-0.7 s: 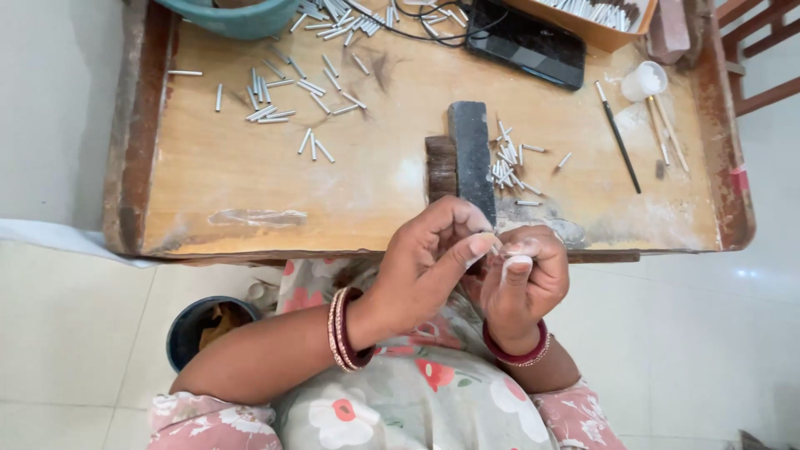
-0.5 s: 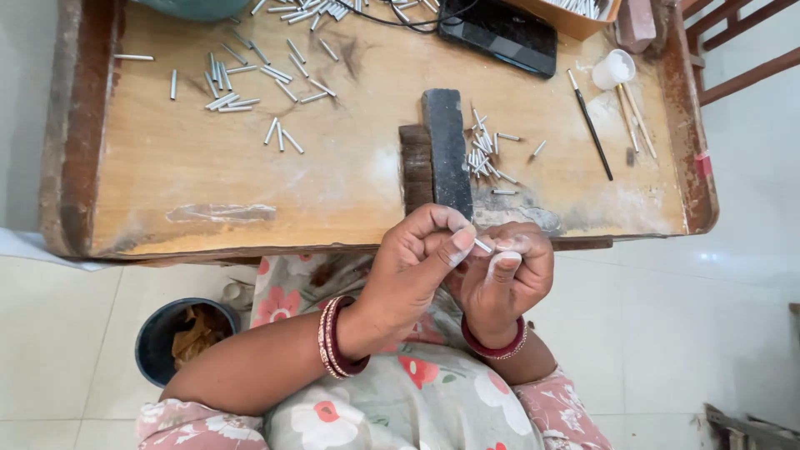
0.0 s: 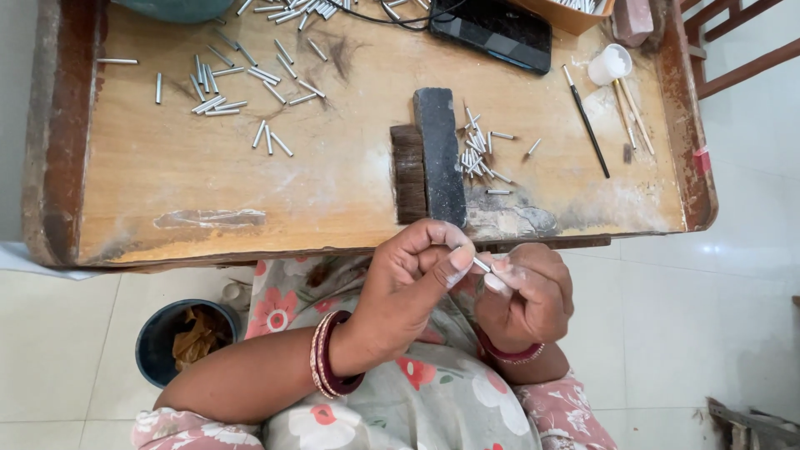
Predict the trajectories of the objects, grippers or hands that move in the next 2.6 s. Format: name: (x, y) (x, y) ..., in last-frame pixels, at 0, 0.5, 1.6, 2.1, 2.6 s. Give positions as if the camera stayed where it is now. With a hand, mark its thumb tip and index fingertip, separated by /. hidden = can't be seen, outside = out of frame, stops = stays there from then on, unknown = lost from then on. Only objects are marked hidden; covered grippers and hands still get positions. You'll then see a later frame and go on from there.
small silver metal ferrule tube with bristles: (481, 265) (477, 271) (462, 271) hidden hidden
left hand: (461, 256)/(467, 254) (456, 267)/(460, 263) (446, 271)/(453, 267) (427, 228)/(411, 166) (411, 232)/(371, 164)
right hand: (493, 271)/(508, 266) (478, 278)/(501, 267) (465, 266)/(480, 269) (488, 195)/(501, 183) (434, 241)/(448, 227)

